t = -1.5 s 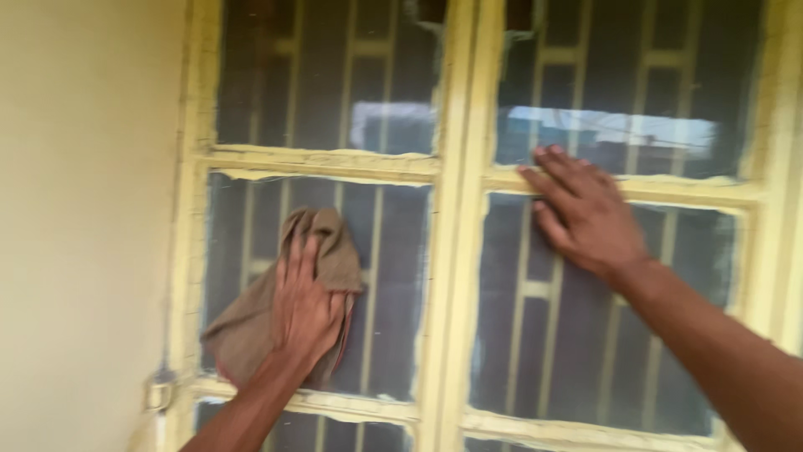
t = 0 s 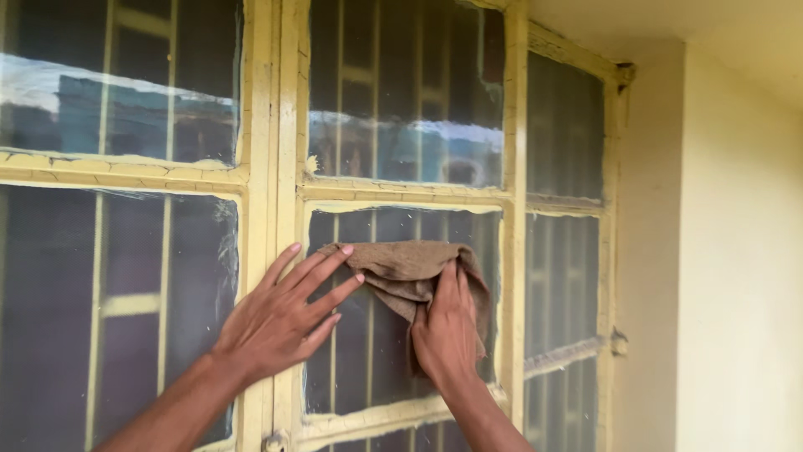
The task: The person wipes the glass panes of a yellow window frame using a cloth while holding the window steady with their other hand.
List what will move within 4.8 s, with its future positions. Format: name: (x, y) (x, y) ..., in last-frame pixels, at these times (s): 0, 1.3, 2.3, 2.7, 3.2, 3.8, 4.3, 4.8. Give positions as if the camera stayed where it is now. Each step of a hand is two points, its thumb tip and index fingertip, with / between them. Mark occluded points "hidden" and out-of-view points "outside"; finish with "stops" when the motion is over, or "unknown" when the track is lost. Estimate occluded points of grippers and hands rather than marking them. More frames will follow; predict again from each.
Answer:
brown cloth: (424, 282) (461, 278) (406, 311) (440, 245) (454, 277) (380, 349) (424, 355) outside
left hand: (336, 320)/(363, 275) (328, 300)/(325, 264) (316, 310)/(322, 264) (327, 299)/(321, 260) (338, 310)/(325, 261) (340, 329)/(331, 269) (372, 339)/(380, 325) (342, 395)/(343, 381)
right hand: (428, 304)/(449, 263) (472, 306)/(465, 284) (380, 351)/(388, 304) (385, 251)/(408, 242) (456, 260)/(466, 232) (392, 313)/(385, 297) (391, 367)/(423, 296) (403, 407)/(436, 369)

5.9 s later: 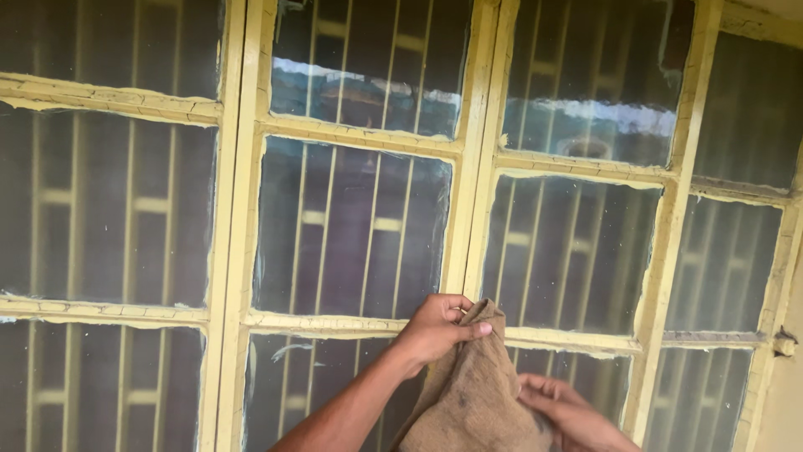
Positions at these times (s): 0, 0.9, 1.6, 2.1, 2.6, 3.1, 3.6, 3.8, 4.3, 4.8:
brown cloth: (474, 395) (503, 389) (518, 379) (543, 360) (581, 311) (589, 259) (567, 306) stops
left hand: (490, 328)/(486, 322) (464, 305)/(462, 310) (486, 306)/(478, 305) (534, 293)/(531, 305) (500, 257)/(490, 216) (492, 276)/(480, 224) (484, 268)/(478, 224) stops
right hand: (520, 382)/(503, 386) (546, 363)/(548, 351) (572, 328)/(572, 321) (526, 366)/(553, 336) (559, 306)/(587, 279) (551, 248)/(577, 219) (534, 297)/(547, 272) stops

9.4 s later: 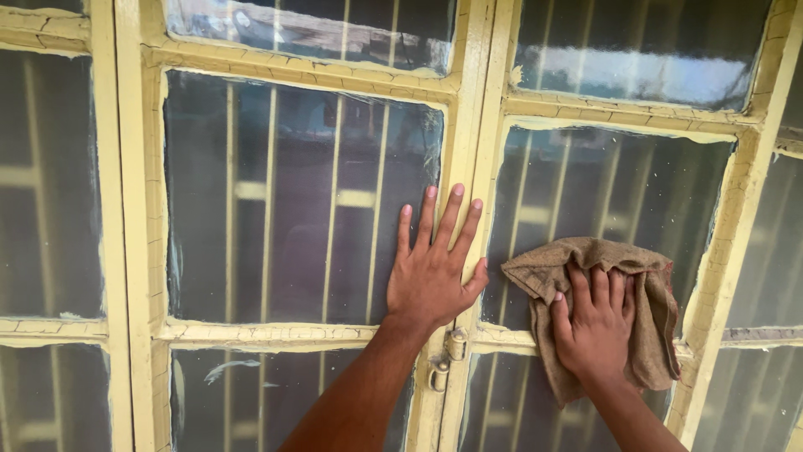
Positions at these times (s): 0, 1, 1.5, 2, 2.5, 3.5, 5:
brown cloth: (597, 309) (571, 262) (582, 283) stops
left hand: (482, 261)/(476, 200) (480, 262)/(476, 203) (479, 262)/(475, 202) (479, 262)/(476, 202) (479, 261)/(476, 202) (480, 262)/(477, 203) (411, 229)/(400, 210)
right hand: (560, 297)/(574, 260) (523, 257)/(537, 218) (538, 278)/(551, 239) (538, 278)/(551, 238) (539, 278)/(553, 240) stops

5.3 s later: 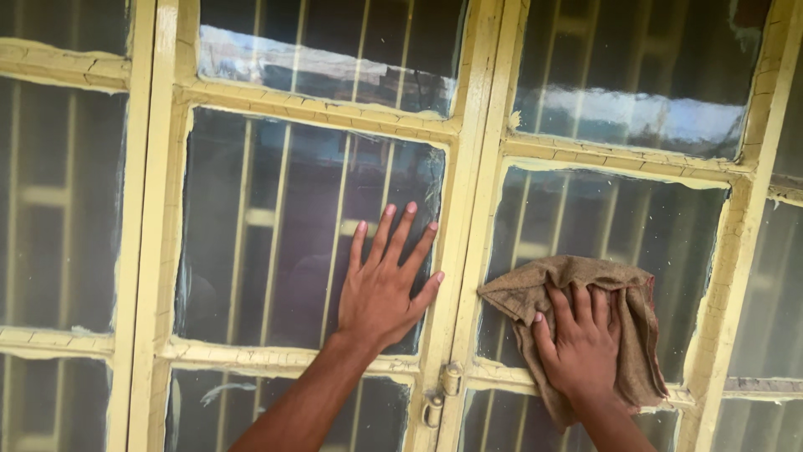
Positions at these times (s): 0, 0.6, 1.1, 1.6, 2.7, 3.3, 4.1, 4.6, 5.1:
brown cloth: (580, 326) (547, 260) (586, 276) (578, 274) (573, 293) (575, 238) (547, 308) (541, 334) (537, 392)
left hand: (441, 276)/(435, 222) (439, 280)/(431, 223) (437, 278)/(430, 221) (438, 278)/(429, 222) (437, 279)/(430, 223) (436, 277)/(429, 222) (435, 278)/(428, 223) (442, 293)/(428, 246) unknown
right hand: (539, 317)/(554, 281) (497, 243)/(512, 210) (539, 247)/(559, 217) (529, 251)/(551, 220) (527, 271)/(546, 237) (523, 209)/(547, 182) (509, 294)/(521, 263) (499, 317)/(507, 291) (530, 388)/(525, 361)

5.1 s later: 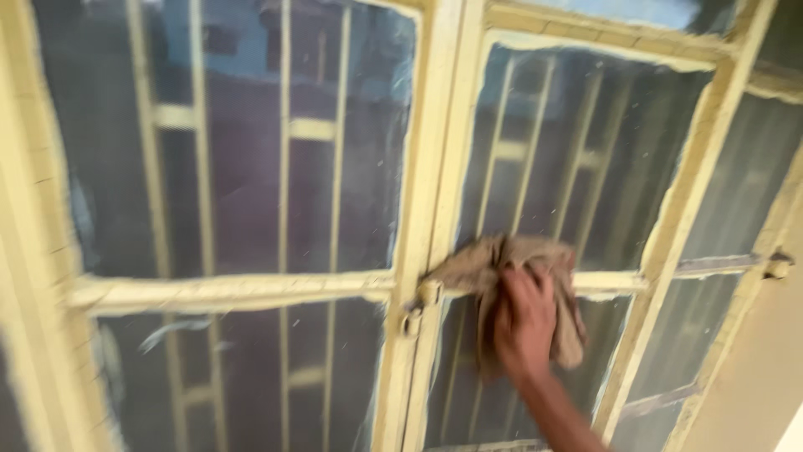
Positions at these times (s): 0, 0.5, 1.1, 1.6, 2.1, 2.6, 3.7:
brown cloth: (517, 291) outside outside outside outside hidden hidden
right hand: (510, 288)/(505, 263) outside outside outside outside unknown

